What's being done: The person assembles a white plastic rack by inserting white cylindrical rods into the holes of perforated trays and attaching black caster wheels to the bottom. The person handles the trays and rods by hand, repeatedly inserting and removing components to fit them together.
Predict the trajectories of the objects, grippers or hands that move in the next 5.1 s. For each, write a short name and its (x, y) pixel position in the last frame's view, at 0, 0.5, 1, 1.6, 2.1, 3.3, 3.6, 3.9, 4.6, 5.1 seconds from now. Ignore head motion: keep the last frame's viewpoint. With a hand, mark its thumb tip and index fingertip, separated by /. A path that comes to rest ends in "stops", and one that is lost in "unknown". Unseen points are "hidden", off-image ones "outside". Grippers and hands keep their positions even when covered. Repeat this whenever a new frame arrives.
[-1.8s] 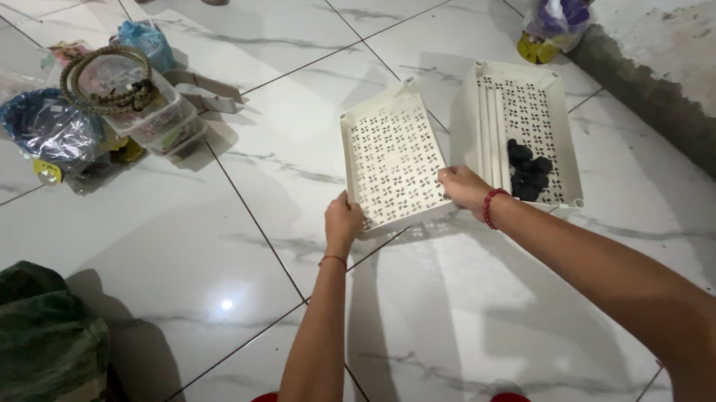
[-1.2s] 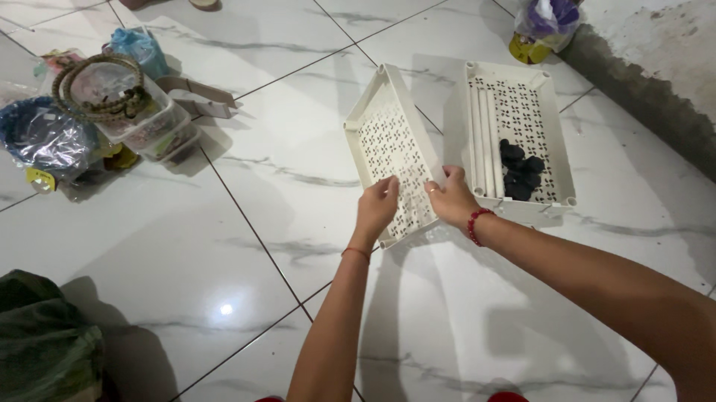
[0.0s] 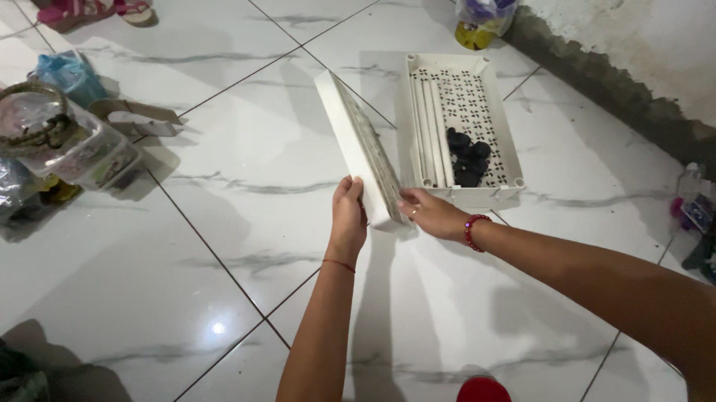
white perforated plastic tray: (360, 151) (349, 155) (341, 172) (330, 169) (326, 162) stops
black caster wheel: (467, 178) (467, 178) (467, 178) (467, 178) (467, 178) (467, 178) (457, 160) (455, 161) (450, 157) (397, 176)
left hand: (357, 178)/(367, 174) (331, 189)/(343, 187) (319, 210)/(315, 218) (318, 214)/(302, 196) (335, 202)/(323, 185) (436, 197)/(441, 175) (428, 193)/(432, 173) (427, 192)/(431, 177) (408, 224)/(411, 190) (370, 242)/(364, 212)
right hand: (399, 202)/(402, 192) (374, 220)/(382, 199) (373, 226)/(376, 207) (361, 217)/(360, 200) (356, 211)/(346, 190) (457, 172)/(456, 154) (451, 173)/(454, 155) (448, 177)/(450, 157) (445, 138)/(439, 152) (388, 158)/(384, 168)

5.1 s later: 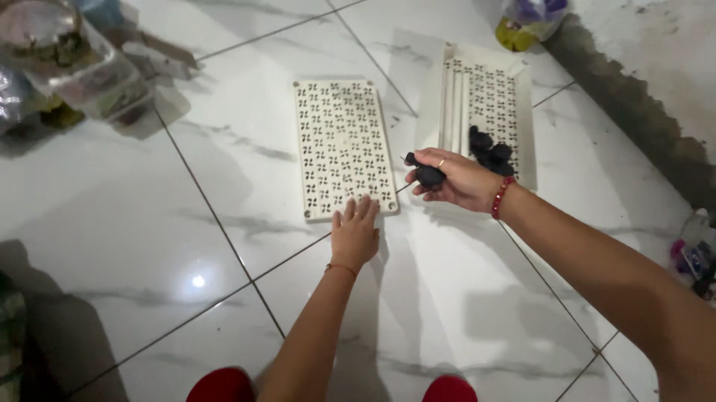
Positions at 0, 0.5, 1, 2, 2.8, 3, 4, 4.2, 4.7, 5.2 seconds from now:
white perforated plastic tray: (345, 147) (332, 142) (327, 139) (331, 135) (334, 137) (334, 137) (337, 123) stops
black caster wheel: (427, 174) (399, 196) (372, 204) (365, 207) hidden hidden (368, 194) (371, 193) hidden hidden
left hand: (375, 233)/(375, 202) (350, 227)/(355, 207) (348, 213)/(347, 199) (357, 218)/(358, 187) (356, 220)/(359, 187) (356, 219)/(358, 187) (359, 200)/(363, 172) (360, 202)/(366, 173) (365, 195)/(368, 165) (364, 194)/(369, 164)
right hand: (421, 153)/(414, 162) (389, 182)/(387, 191) (367, 213)/(370, 200) (369, 211)/(365, 201) (368, 215)/(368, 204) (370, 215)/(366, 207) (366, 198)/(364, 177) (373, 197)/(377, 187) (376, 193)/(381, 187) (372, 189)/(375, 178)

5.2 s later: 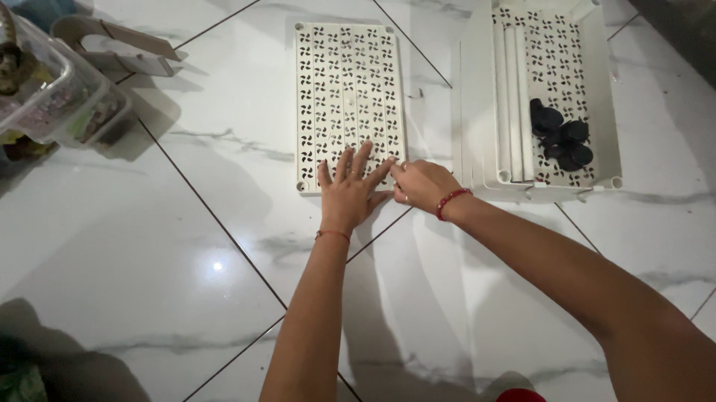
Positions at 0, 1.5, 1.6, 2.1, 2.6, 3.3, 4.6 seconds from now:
black caster wheel: (573, 133) (573, 133) (573, 133) (573, 133) (573, 133) (565, 131) (544, 145)
left hand: (390, 194)/(392, 159) (448, 178)/(454, 153) (460, 182)/(467, 158) (514, 195)/(522, 162) (532, 185)/(539, 155) (551, 161)/(553, 133) (486, 184)/(482, 146)
right hand: (399, 188)/(400, 174) (456, 187)/(464, 149) (473, 185)/(479, 146) (530, 176)/(535, 142) (595, 134)/(604, 110) (561, 143)/(565, 115) (537, 152)/(541, 129)

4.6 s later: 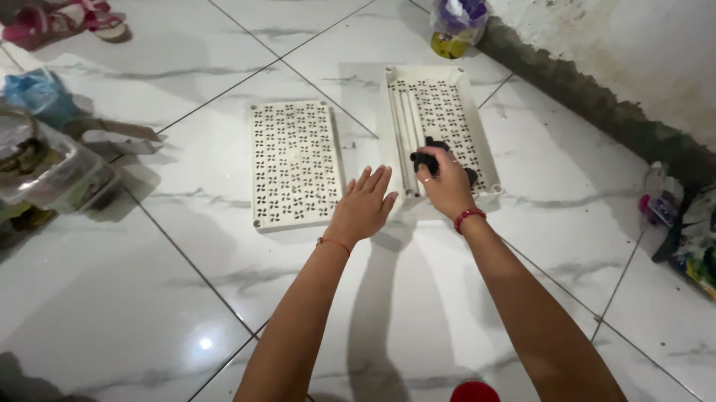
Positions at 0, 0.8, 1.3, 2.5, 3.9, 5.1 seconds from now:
black caster wheel: (425, 162) (351, 180) (305, 191) (309, 216) (297, 228) (295, 229)
left hand: (393, 197)/(387, 170) (290, 223)/(282, 203) (256, 233)/(256, 219) (288, 242)/(282, 206) stops
right hand: (420, 167)/(420, 151) (340, 183)/(349, 171) (293, 197)/(303, 184) (299, 224)/(304, 211) (294, 236)/(297, 221) (284, 235)/(296, 222)

